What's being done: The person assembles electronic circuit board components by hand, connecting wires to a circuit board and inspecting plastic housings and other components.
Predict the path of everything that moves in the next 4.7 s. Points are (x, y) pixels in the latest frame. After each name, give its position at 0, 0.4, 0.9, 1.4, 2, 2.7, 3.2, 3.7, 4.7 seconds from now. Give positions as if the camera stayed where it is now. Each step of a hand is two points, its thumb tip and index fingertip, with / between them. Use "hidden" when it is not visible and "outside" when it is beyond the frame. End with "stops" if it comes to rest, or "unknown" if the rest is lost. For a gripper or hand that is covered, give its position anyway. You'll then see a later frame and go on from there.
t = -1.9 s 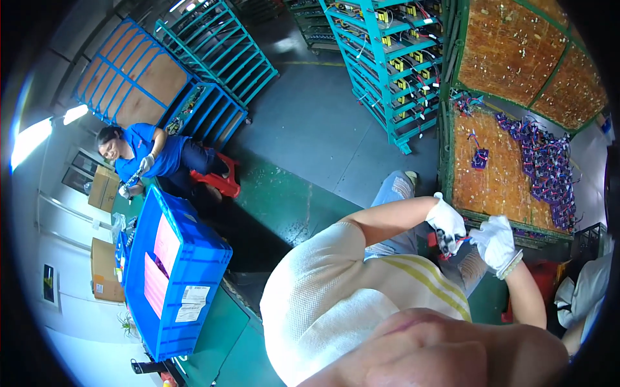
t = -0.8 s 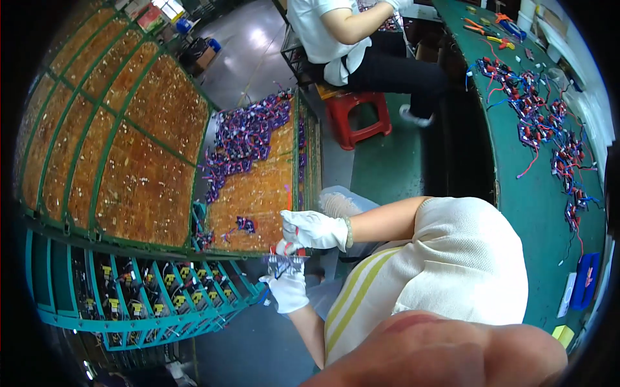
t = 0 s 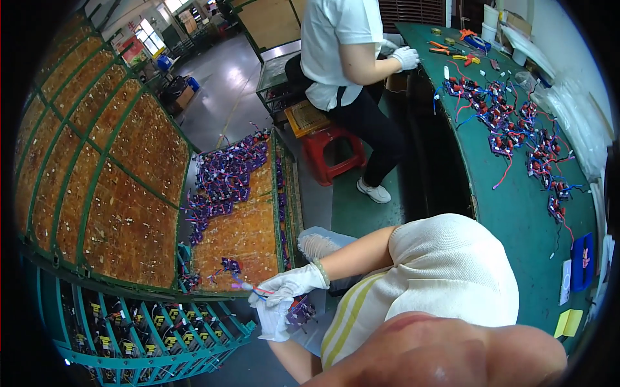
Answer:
purple circuit board with red and blue wires: (299, 310) (293, 299) (314, 304) (268, 294) (272, 276) (317, 296) (305, 306) stops
left hand: (287, 288)/(280, 291) (301, 287)/(284, 278) (314, 308)/(320, 286) (244, 295)/(259, 281) (262, 298)/(271, 299) (301, 297)/(307, 296) (292, 306)/(300, 297) (291, 302)/(299, 292) (294, 310)/(301, 302)
right hand: (270, 305)/(259, 305) (259, 282)/(255, 289) (248, 279)/(244, 279) (253, 251)/(253, 266) (274, 272)/(274, 261) (310, 278)/(317, 285) (306, 274)/(315, 276) (306, 267)/(308, 275) (287, 299)/(291, 299)

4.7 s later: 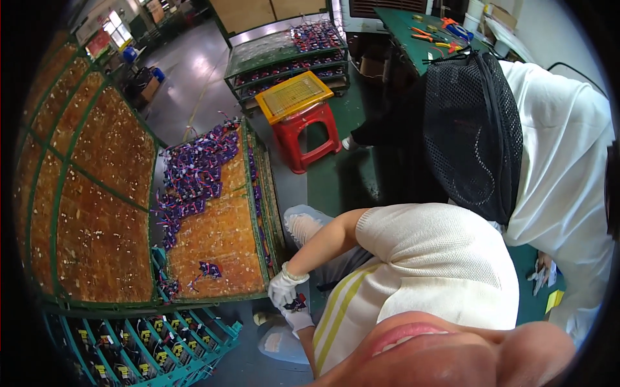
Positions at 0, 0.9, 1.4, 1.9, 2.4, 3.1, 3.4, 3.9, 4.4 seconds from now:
purple circuit board with red and blue wires: (295, 302) (295, 297) (297, 286) (296, 286) hidden hidden hidden (261, 329) (251, 336)
left hand: (280, 307)/(286, 297) (281, 302)/(289, 291) (282, 290)/(289, 281) (285, 283)/(289, 285) (288, 275)/(284, 271) (290, 306)/(288, 304) (275, 306)/(272, 301) (252, 333)/(253, 325) (243, 341)/(245, 333)
right hand: (275, 299)/(279, 299) (287, 262)/(292, 263) (295, 264)/(297, 266) (277, 279)/(284, 283) (275, 291)/(281, 287) (306, 320)/(312, 312) (299, 316)/(305, 308) (299, 301)/(308, 297) (285, 307)/(295, 303)

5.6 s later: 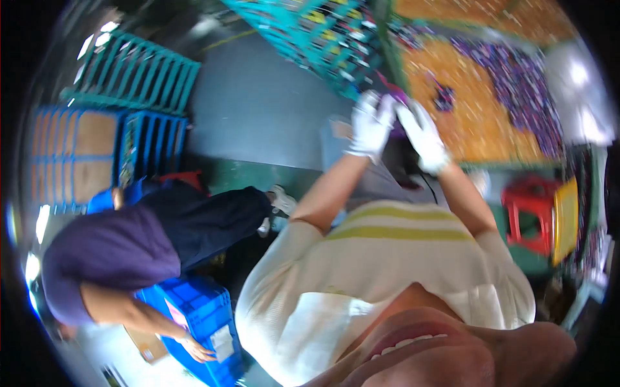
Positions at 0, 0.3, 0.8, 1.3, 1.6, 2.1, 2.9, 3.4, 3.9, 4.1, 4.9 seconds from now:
purple circuit board with red and blue wires: (392, 104) (395, 88) (413, 105) (419, 112) (435, 104) (424, 87) (412, 85) (430, 138) (395, 130) (395, 136) (392, 229)
left hand: (390, 101)/(389, 105) (391, 87)/(387, 79) (387, 84)/(399, 80) (394, 85)/(404, 85) (432, 115)/(425, 105) (412, 85)/(416, 93) (394, 80)/(400, 90) (410, 132)/(415, 140) (392, 118)/(407, 127) (400, 146)/(406, 159) (392, 213)/(428, 220)
right hand: (403, 124)/(405, 103) (408, 112)/(401, 91) (435, 102)/(430, 89) (447, 113)/(441, 96) (462, 109)/(456, 91) (436, 105)/(439, 89) (430, 98)/(424, 89) (453, 156)/(446, 141) (424, 139)/(422, 126) (430, 150)/(430, 133) (461, 245)/(448, 219)

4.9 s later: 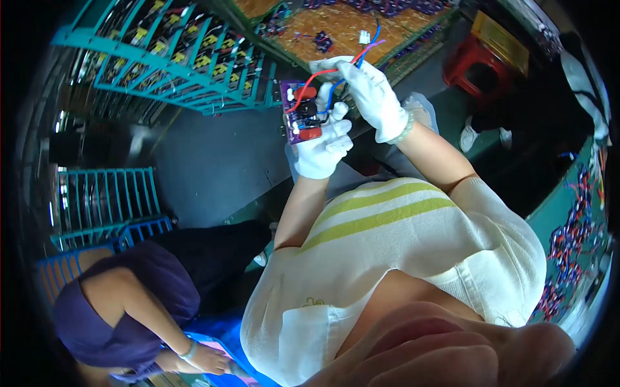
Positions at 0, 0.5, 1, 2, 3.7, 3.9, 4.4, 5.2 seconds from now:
purple circuit board with red and blue wires: (302, 111) (353, 115) (554, 175) hidden hidden hidden hidden hidden
left hand: (301, 108)/(328, 88) (328, 99)/(357, 98) (335, 97)/(360, 106) (330, 122)/(346, 121) (336, 141)/(345, 144) (333, 136)/(344, 138) (331, 123)/(325, 118) (357, 129)/(333, 116)
right hand: (348, 65)/(326, 65) (362, 94)/(361, 83) (571, 182)/(577, 183) (441, 108)/(455, 106) (347, 42)/(352, 42) (368, 31)/(370, 39) (360, 30)/(364, 44) (340, 129)/(332, 125)

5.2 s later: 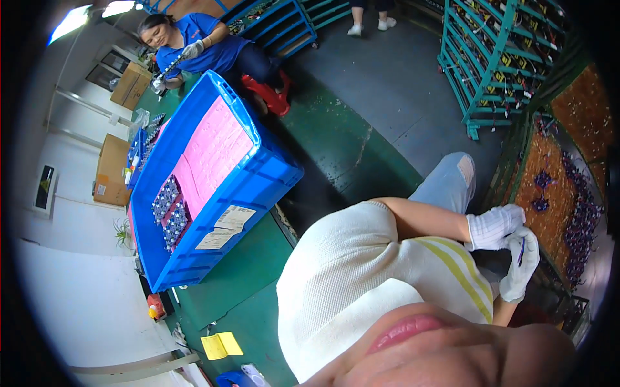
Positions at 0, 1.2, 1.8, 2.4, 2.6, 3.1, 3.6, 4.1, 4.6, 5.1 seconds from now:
purple circuit board with red and blue wires: hidden (504, 209) (508, 235) (509, 216) (518, 215) (523, 234) (522, 204) (518, 195) (516, 233) (494, 250)
left hand: (514, 249)/(521, 226) (515, 205)/(506, 204) (518, 226)/(507, 218) (509, 207)/(501, 200) (514, 227)/(509, 218) (512, 238)/(510, 234) (514, 150)/(521, 167) (521, 164)/(518, 168) (532, 198)/(526, 204) (503, 256)/(519, 239)
right hand: (520, 240)/(521, 231) (536, 214)/(551, 213) (545, 235)/(541, 224) (538, 249)/(545, 240) (539, 237)/(518, 231) (522, 258)/(529, 243) (540, 281)/(539, 282) (529, 281)/(548, 247) (561, 260)/(561, 241) (529, 247)/(527, 235)

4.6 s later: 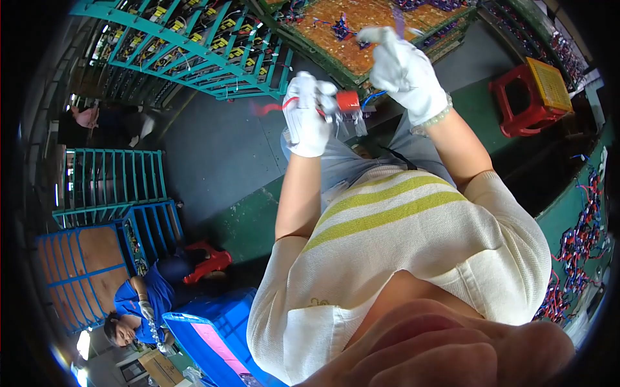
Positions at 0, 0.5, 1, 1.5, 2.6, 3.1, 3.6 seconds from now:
purple circuit board with red and blue wires: (344, 111) (363, 138) (369, 106) (345, 100) (343, 95) (345, 100) (344, 79)
left hand: (311, 82)/(321, 87) (379, 121)/(368, 93) (365, 127)/(338, 63) (321, 84)/(336, 82) (318, 88)/(326, 87) (312, 93)/(321, 89) (344, 90)/(345, 85)
right hand: (388, 44)/(366, 41) (360, 99)/(349, 97) (406, 29)/(404, 57) (375, 32)/(364, 49) (363, 87)/(352, 73) (369, 77)/(357, 69) (367, 70)/(359, 62)

